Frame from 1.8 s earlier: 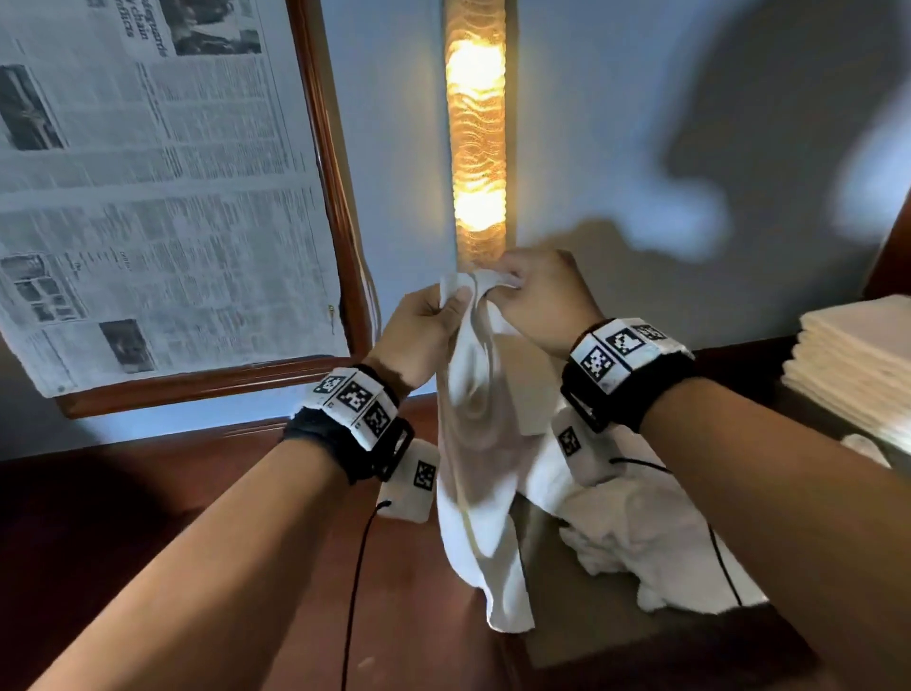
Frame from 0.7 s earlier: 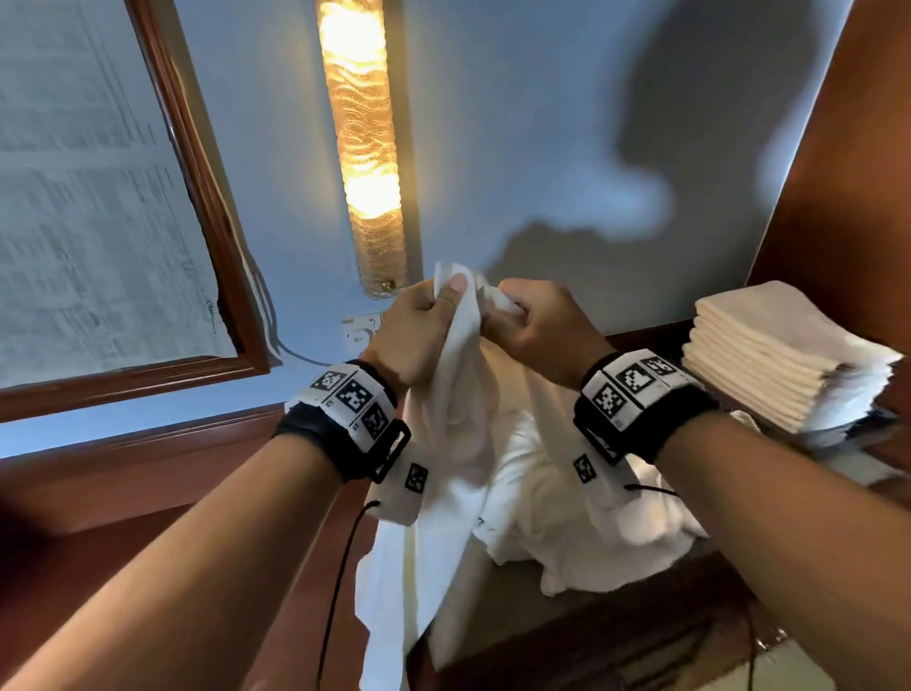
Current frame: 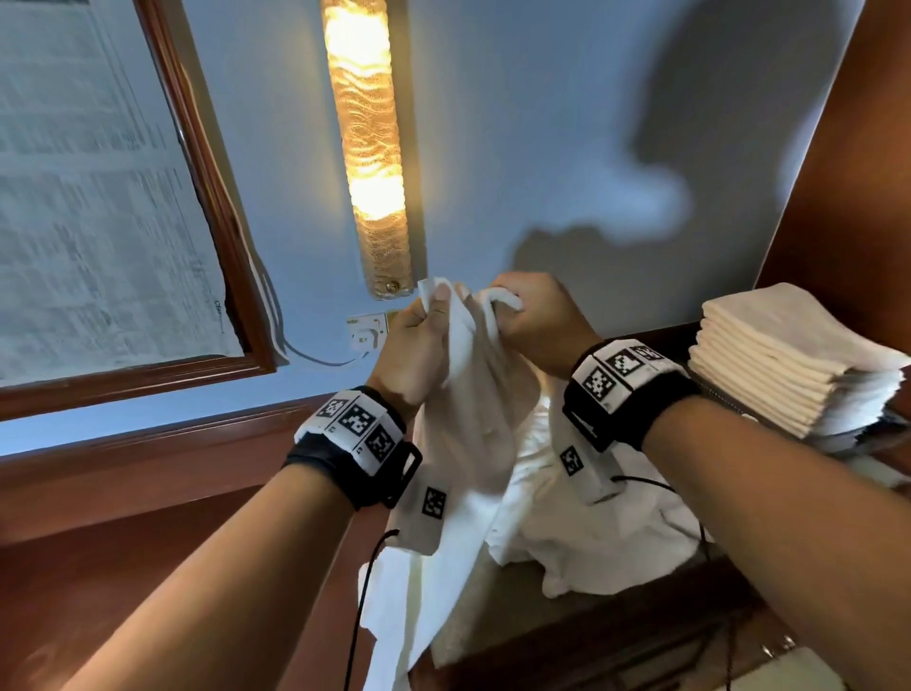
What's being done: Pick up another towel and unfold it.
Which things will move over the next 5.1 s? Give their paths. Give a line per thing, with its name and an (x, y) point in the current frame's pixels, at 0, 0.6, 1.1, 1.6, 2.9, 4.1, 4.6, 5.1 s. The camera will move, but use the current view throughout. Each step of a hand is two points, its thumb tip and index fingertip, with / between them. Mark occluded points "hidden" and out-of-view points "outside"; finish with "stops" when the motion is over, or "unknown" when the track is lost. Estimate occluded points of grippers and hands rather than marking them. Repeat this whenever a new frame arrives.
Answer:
white hotel towel with gold lettering: (470, 456) (288, 591) outside outside hidden outside outside outside
left hand: (444, 285)/(474, 320) (97, 370)/(151, 413) outside outside unknown
right hand: (497, 307)/(505, 324) (433, 518)/(437, 535) outside outside unknown

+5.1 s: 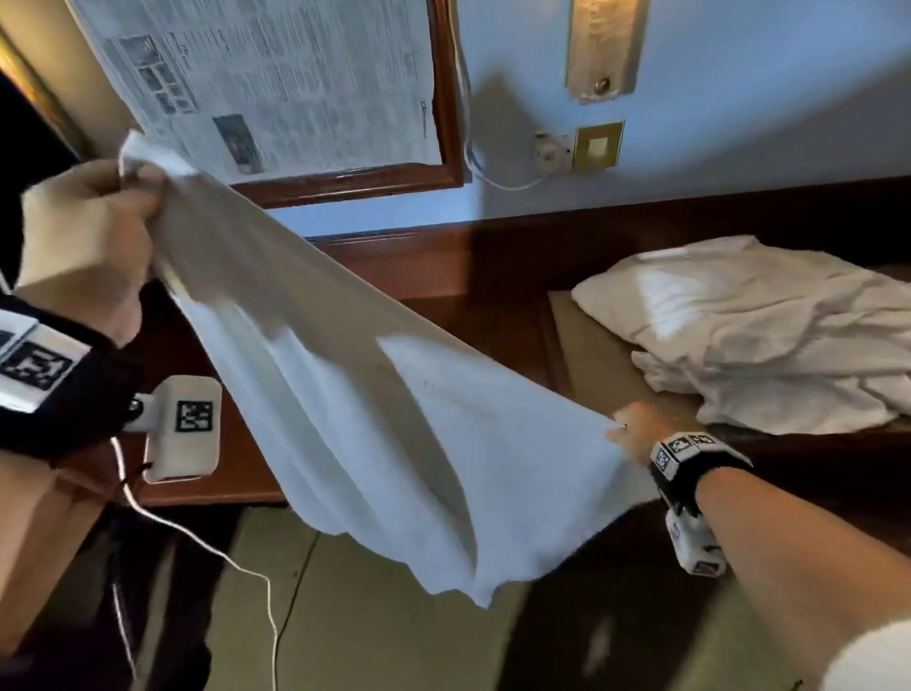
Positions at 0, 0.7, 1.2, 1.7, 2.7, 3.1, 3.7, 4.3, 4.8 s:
white hotel towel with gold lettering: (399, 406) (361, 421) (353, 427) (344, 467) (410, 352) (519, 346) (576, 341) (559, 336) (549, 342)
left hand: (153, 158)/(177, 176) (343, 213)/(339, 245) (269, 226)/(273, 259) (236, 252)/(246, 271) (344, 205)/(322, 241) (453, 216)/(439, 222) (529, 288)/(524, 312) (466, 242)/(457, 250) (437, 226)/(448, 245)
right hand: (606, 431)/(619, 443) (362, 260)/(364, 271) (442, 433)/(474, 455) (603, 554)/(598, 551) outside outside outside outside outside

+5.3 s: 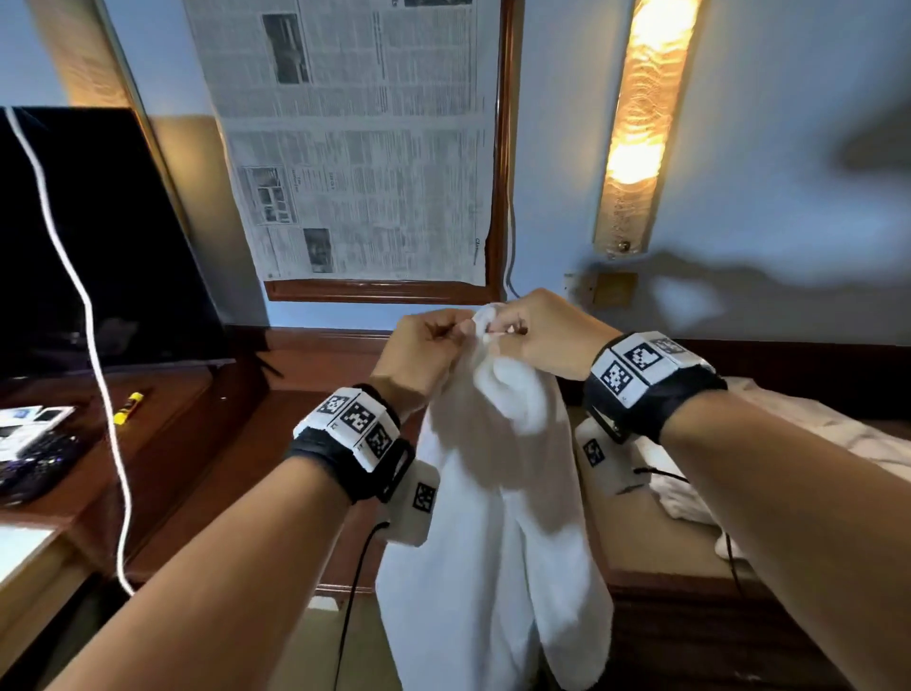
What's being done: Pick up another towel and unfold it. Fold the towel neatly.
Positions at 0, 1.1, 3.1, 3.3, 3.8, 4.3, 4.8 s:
white hotel towel with gold lettering: (491, 506) (436, 552) (389, 471) (399, 439) (408, 485) (408, 478) (403, 479)
left hand: (466, 328)/(482, 340) (267, 504)/(293, 501) unknown
right hand: (496, 344)/(513, 355) (592, 410)/(590, 408) (569, 363)/(575, 358) (553, 340)/(558, 337) (483, 497)/(501, 479) (472, 501)/(491, 481) (473, 487)/(492, 469)

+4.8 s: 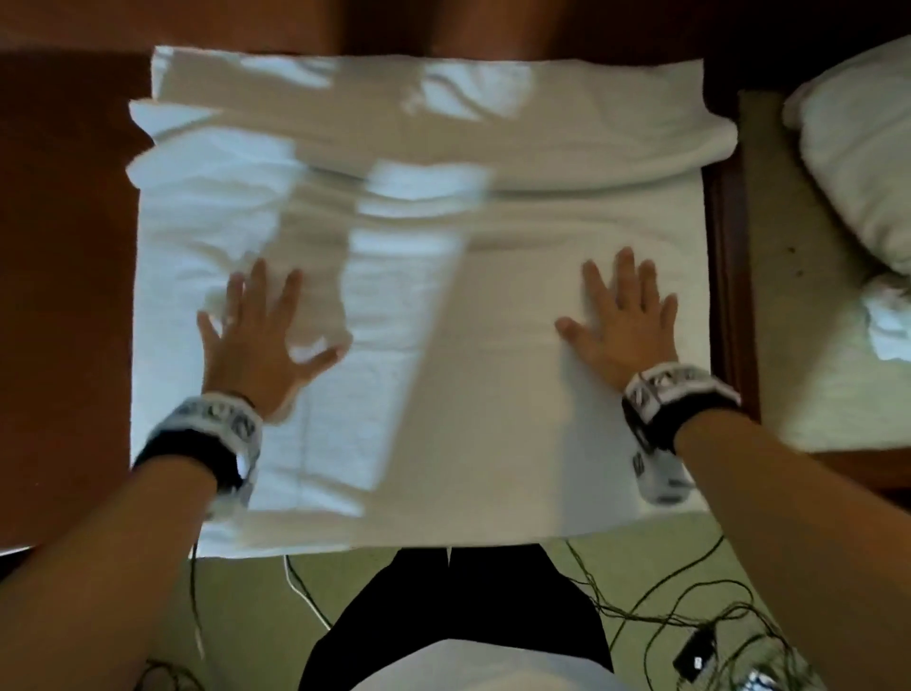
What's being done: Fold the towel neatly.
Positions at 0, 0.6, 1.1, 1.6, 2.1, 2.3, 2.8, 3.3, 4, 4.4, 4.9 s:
white hotel towel with gold lettering: (423, 313) (424, 274) (414, 285) (423, 310) (430, 361) (432, 368) (440, 295) (439, 255) (434, 290) (428, 284) (447, 286)
left hand: (344, 354)/(299, 279) (352, 392)/(311, 329) (348, 510)/(307, 425) (287, 536)/(299, 480) (217, 559)/(217, 585) (189, 539)/(176, 567) (175, 304)/(158, 339) (219, 286)/(203, 229) (381, 426)/(358, 358) (388, 424)/(363, 356) (259, 355)/(233, 299)
right hand: (562, 322)/(589, 269) (562, 362)/(590, 305) (587, 456)/(625, 396) (620, 510)/(600, 455) (663, 528)/(653, 513) (695, 499)/(683, 493) (709, 304)/(685, 305) (647, 261)/(643, 228) (440, 402)/(446, 339) (638, 336)/(671, 293) (500, 385)/(513, 327)

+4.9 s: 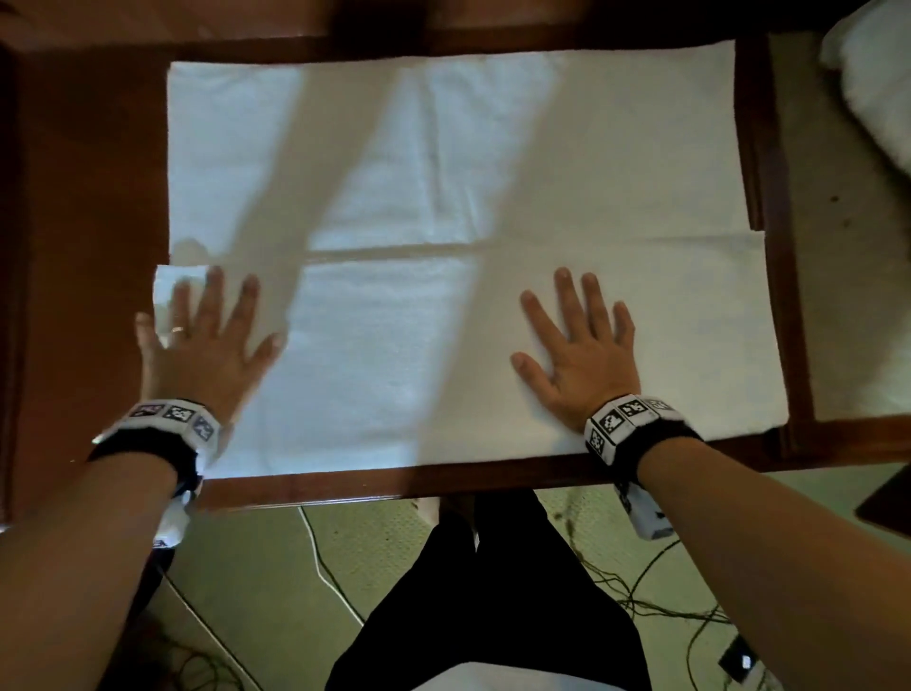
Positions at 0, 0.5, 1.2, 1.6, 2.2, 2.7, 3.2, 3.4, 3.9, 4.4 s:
white hotel towel with gold lettering: (463, 259) (449, 270) (459, 293) (462, 296) (445, 353) (448, 372) (448, 326) (445, 332) (455, 337) (455, 348)
left hand: (276, 331)/(251, 277) (367, 379)/(359, 315) (325, 133)/(311, 90) (322, 129)/(303, 124) (252, 214)/(226, 223) (314, 511)/(328, 444) (330, 454)/(360, 396) (362, 466)/(371, 407) (326, 469)/(307, 408) (271, 434)/(250, 375)
right hand: (521, 355)/(532, 295) (549, 383)/(561, 318) (619, 121)/(598, 91) (613, 103)/(620, 93) (665, 201)/(689, 204) (703, 472)/(679, 436) (715, 415)/(670, 346) (711, 426)/(672, 353) (569, 442)/(537, 404) (473, 425)/(474, 365)

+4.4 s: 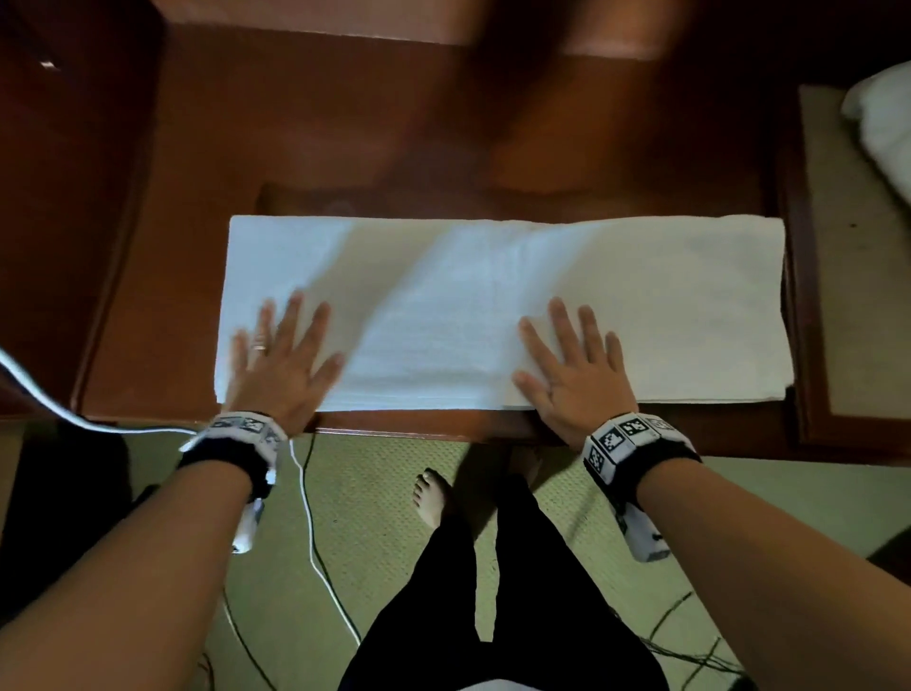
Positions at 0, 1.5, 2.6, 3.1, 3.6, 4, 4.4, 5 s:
white hotel towel with gold lettering: (505, 313) (595, 255) (634, 253) (622, 258) (624, 261) (614, 271) (615, 272) (605, 281)
left hand: (340, 357)/(326, 306) (470, 312)/(444, 271) (518, 300)/(541, 282) (488, 315)/(508, 294) (524, 297)/(532, 283) (494, 358)/(508, 327) (573, 313)/(593, 253) (614, 230)/(617, 176)
right hand: (521, 374)/(527, 321) (900, 113)/(910, 110) (677, 349)/(663, 333) (631, 400)/(635, 368) (667, 387)/(660, 365) (626, 407)/(640, 410) (616, 322)/(641, 287) (671, 256)/(689, 224)

